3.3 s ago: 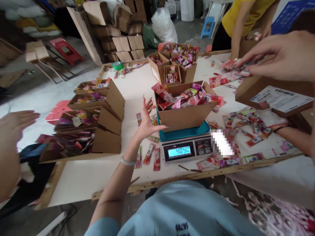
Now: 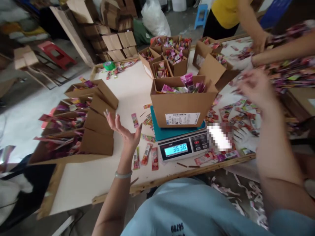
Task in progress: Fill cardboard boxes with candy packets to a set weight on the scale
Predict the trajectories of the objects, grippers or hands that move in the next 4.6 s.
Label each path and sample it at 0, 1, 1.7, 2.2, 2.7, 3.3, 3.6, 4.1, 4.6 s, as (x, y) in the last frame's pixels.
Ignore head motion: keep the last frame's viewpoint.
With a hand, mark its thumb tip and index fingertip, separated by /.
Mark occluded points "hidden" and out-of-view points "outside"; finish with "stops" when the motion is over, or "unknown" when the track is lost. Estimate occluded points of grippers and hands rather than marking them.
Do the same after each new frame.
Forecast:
left hand: (143, 126)/(116, 113) (135, 126)/(113, 117) (124, 138)/(101, 132) (134, 131)/(113, 123) (129, 134)/(107, 127) (133, 134)/(113, 126) (131, 133)/(112, 125) (142, 124)/(127, 112) (151, 118)/(141, 104)
right hand: (232, 84)/(236, 79) (221, 54)/(229, 51) unknown

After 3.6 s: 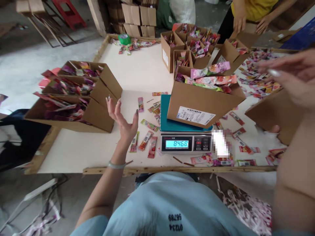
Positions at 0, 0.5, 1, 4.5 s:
labelled cardboard box of candy: (203, 100) (203, 100) (203, 100) (67, 118)
left hand: (138, 114)/(121, 100) (152, 109)/(139, 92) (162, 105)/(155, 88) (89, 127)/(79, 123)
right hand: (258, 77)/(257, 72) (238, 111)/(240, 110) (274, 55)/(257, 64) (179, 162)/(180, 154)

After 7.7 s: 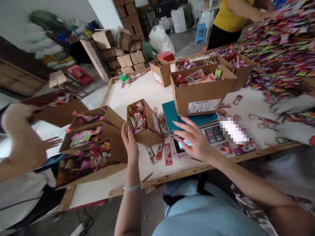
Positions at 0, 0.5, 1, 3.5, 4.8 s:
labelled cardboard box of candy: (144, 123) (139, 126) stops
labelled cardboard box of candy: (202, 90) (202, 90) (200, 93) hidden (86, 150)
left hand: (127, 129)/(125, 124) (150, 127)/(139, 115) (188, 100)/(172, 82) unknown
right hand: (176, 138)/(169, 134) (230, 97)/(238, 77) (201, 84)/(200, 79) (172, 157)/(164, 145) (188, 82)/(201, 82)

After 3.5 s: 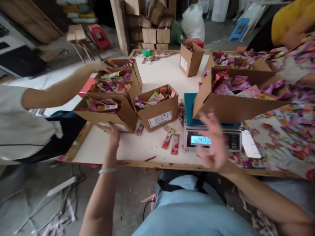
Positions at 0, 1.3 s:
right hand: (197, 147)/(197, 132) (241, 72)/(249, 78)

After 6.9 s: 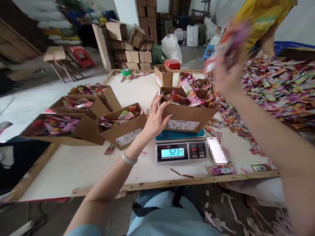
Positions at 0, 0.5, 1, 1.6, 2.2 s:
bunch of pink candy packets: (227, 47) (187, 98) stops
few candy packets: hidden hidden hidden (242, 129) (199, 77)
left hand: (170, 116)/(171, 104) (168, 114)/(172, 101) (162, 104)/(160, 86) (160, 111)/(156, 93) (151, 114)/(148, 97)
right hand: (212, 60)/(209, 57) (180, 105)/(176, 98) (209, 124)/(213, 122) (235, 127)/(236, 128) (206, 81)/(205, 72)

